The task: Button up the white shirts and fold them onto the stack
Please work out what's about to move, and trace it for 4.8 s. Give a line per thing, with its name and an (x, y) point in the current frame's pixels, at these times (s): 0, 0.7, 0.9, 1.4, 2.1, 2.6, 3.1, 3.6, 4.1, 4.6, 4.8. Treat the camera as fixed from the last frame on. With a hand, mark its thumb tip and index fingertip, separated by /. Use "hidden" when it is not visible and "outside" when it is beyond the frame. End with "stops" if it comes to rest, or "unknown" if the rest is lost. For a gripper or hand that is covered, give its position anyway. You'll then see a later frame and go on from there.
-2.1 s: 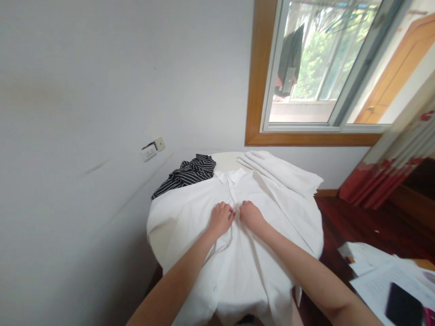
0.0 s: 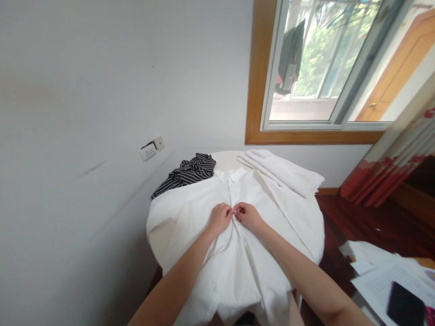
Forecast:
left hand: (232, 210)/(231, 215) (231, 211)/(231, 215) (231, 211)/(231, 214) (222, 200)/(223, 196) (219, 196)/(217, 189) (227, 203)/(224, 194) (227, 195)/(225, 189) (230, 220)/(227, 221) (232, 221)/(230, 223) (234, 225)/(232, 219) (233, 226)/(233, 223)
right hand: (237, 214)/(234, 212) (235, 210)/(237, 215) (237, 209)/(236, 213) (245, 194)/(243, 194) unknown

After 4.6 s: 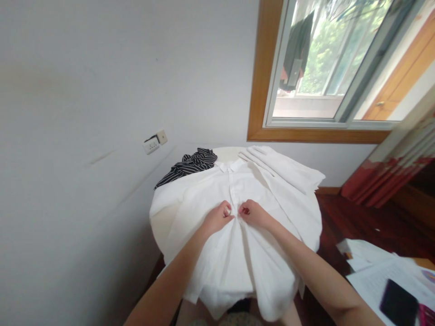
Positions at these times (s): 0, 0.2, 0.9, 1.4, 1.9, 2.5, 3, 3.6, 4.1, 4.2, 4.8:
left hand: (233, 217)/(232, 212) (233, 218)/(233, 215) (232, 216)/(230, 216) (234, 215)/(231, 217) (235, 216)/(233, 217) (240, 215)/(235, 219) stops

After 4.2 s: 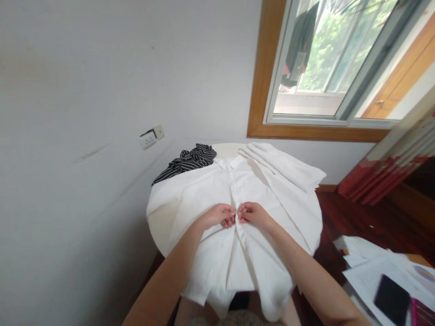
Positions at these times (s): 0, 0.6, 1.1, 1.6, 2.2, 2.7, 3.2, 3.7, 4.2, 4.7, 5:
white button-up shirt: (236, 219) (235, 218) (235, 218) (236, 218) (236, 218) (236, 218) (237, 218) (237, 224) (240, 226) (242, 226) (240, 229)
left hand: (238, 214)/(235, 220) (239, 212)/(234, 219) (237, 211)/(234, 218) (236, 210)/(234, 217) (236, 209)/(232, 217) (236, 215)/(235, 217) (236, 212)/(234, 216) (222, 238)/(223, 233) (227, 250)/(222, 247) (230, 244)/(223, 248) (243, 233)/(236, 239)
right hand: (238, 215)/(239, 214) (238, 215)/(237, 217) (239, 209)/(240, 217) (239, 208)/(242, 218) (239, 206)/(242, 215) (238, 207)/(241, 217) (240, 206)/(240, 215) (247, 244)/(253, 240) (255, 255)/(258, 258) (259, 235)/(261, 236) (247, 238)/(249, 240)

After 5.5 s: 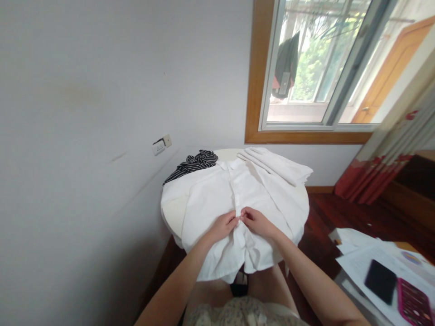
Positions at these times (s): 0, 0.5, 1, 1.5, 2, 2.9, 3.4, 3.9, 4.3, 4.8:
left hand: (239, 218)/(239, 224) (237, 218)/(235, 224) (242, 221)/(238, 228) (239, 225)/(237, 231) stops
right hand: (241, 218)/(241, 219) (242, 225)/(238, 221) (252, 216)/(248, 216) (245, 228)/(241, 222) (244, 230)/(239, 224) (246, 224)/(240, 225) (242, 225)/(237, 225) (243, 227)/(238, 227) stops

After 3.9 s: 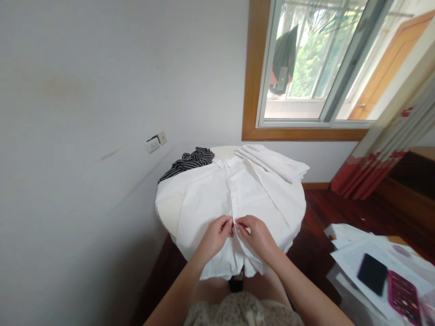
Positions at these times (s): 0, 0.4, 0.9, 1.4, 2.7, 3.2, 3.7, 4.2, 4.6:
left hand: (234, 221)/(235, 227) (234, 223)/(234, 229) (234, 223)/(233, 227) (234, 226)/(235, 227) (234, 224)/(236, 226) (234, 227)/(233, 232) (217, 202)/(215, 194) (210, 211)/(210, 201) (223, 187)/(221, 180)
right hand: (239, 226)/(234, 225) (239, 227)/(235, 226) (239, 227)/(237, 225) (240, 226)/(237, 225) (237, 222)/(237, 227) (236, 221)/(239, 232) (249, 195)/(250, 187) (256, 202)/(256, 193) (237, 188)/(239, 180)

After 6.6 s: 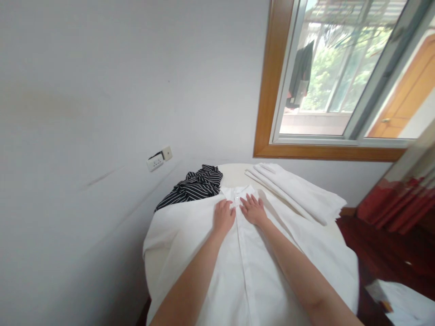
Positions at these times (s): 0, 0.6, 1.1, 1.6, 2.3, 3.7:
white button-up shirt: (244, 256) (240, 254) (241, 255) (241, 253) (243, 256) (251, 276)
left hand: (234, 209)/(233, 203) (232, 200)/(233, 195) (231, 197)/(232, 189) (237, 205)/(234, 196) (237, 205)/(233, 196) (243, 242)/(239, 227)
right hand: (242, 207)/(242, 198) (240, 206)/(238, 198) (240, 206)/(240, 197) (245, 199)/(249, 189) (242, 203)/(240, 195) (244, 221)/(244, 211)

